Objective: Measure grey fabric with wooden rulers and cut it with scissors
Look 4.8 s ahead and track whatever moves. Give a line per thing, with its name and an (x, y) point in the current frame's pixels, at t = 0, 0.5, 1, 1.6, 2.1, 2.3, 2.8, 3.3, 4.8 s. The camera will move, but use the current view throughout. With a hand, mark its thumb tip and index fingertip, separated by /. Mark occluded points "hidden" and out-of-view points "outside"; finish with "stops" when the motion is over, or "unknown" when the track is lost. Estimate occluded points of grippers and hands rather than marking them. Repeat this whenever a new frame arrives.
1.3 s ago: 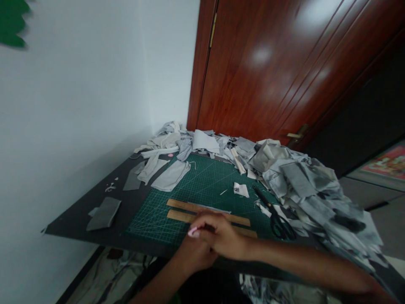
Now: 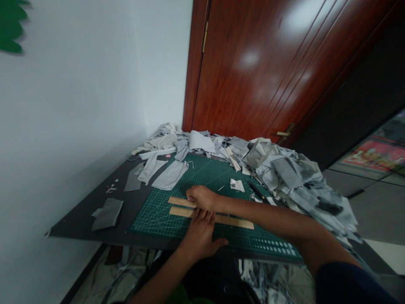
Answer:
left hand: (228, 242)/(217, 214) (227, 243)/(217, 213) (227, 243)/(219, 210) (226, 241)/(217, 211) (226, 242)/(218, 210) (226, 242)/(217, 210) (228, 243)/(216, 213) (227, 243)/(217, 215) (224, 234)/(218, 217)
right hand: (191, 199)/(191, 203) (203, 202)/(201, 204) (218, 203)/(215, 207) (232, 206)/(229, 209) (224, 205)/(223, 208) (218, 204)/(217, 207) (203, 199)/(200, 203) (190, 199)/(189, 202) (233, 211)/(234, 211)

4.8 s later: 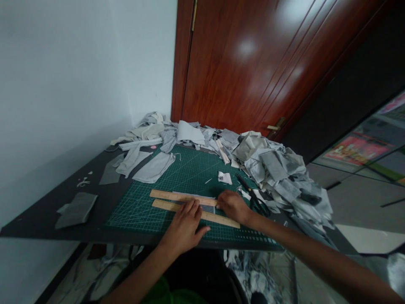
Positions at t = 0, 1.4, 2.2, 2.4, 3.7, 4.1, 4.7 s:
wooden ruler: (190, 198) (196, 175) stops
left hand: (208, 228)/(203, 211) (208, 229)/(203, 204) (211, 236)/(202, 205) (212, 237)/(203, 206) (213, 238)/(204, 206) (213, 237)/(203, 206) (211, 235)/(203, 204)
right hand: (218, 204)/(219, 205) (216, 232)/(213, 222) (223, 222)/(218, 216) (223, 222)/(218, 216) (222, 218)/(217, 213) (223, 217)/(219, 212) (232, 215)/(227, 212)

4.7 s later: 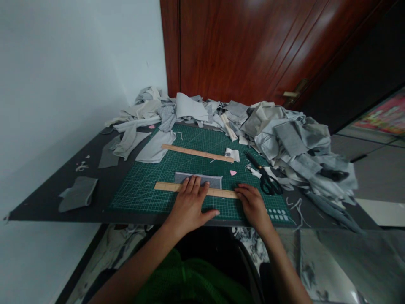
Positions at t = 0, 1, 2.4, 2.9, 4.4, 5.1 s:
right hand: (240, 193)/(234, 191) (239, 191)/(234, 190) (231, 196)/(224, 190) (220, 204)/(205, 196) (185, 202)/(177, 192) (198, 156)/(199, 159)

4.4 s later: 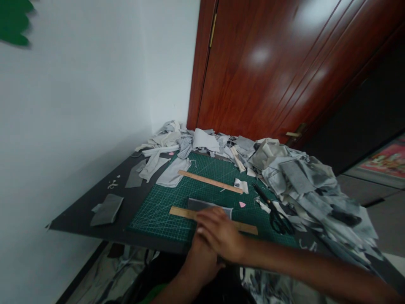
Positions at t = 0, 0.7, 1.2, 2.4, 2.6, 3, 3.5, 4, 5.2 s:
wooden ruler: (210, 182) (211, 177) (203, 179) (199, 182) stops
left hand: (224, 255)/(220, 223) (229, 265)/(218, 221) (230, 265)/(218, 221) (228, 267)/(217, 226) (228, 267)/(218, 227) (227, 267)/(218, 227) (227, 268)/(218, 228) (227, 267)/(217, 230) (231, 264)/(223, 229)
right hand: (201, 228)/(194, 217) (212, 184)/(213, 187) (196, 178)/(202, 183) (194, 208)/(190, 199) (195, 209)/(190, 202) (195, 210)/(191, 202) (195, 210)/(191, 204) stops

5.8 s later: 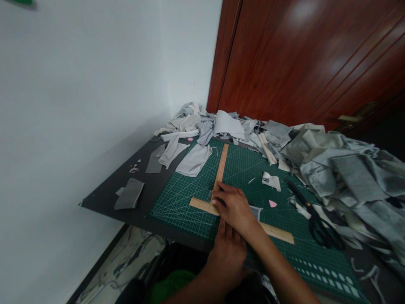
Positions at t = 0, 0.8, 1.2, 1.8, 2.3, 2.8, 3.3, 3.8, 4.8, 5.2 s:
pink tailor's chalk: (273, 203) (273, 203) (273, 203) (273, 203) (270, 201) (209, 193) (200, 189) stops
left hand: (256, 268)/(244, 227) (255, 270)/(244, 224) (256, 270)/(244, 224) (256, 269)/(243, 220) (258, 266)/(243, 219) (253, 266)/(249, 228) (254, 264)/(247, 221) (254, 266)/(243, 222) stops
right hand: (216, 200)/(210, 196) (216, 199)/(214, 194) (216, 200)/(215, 194) (234, 187)/(233, 181) (271, 201)/(271, 201) (212, 191)/(209, 195) (212, 184)/(208, 176) (213, 199)/(216, 170) stops

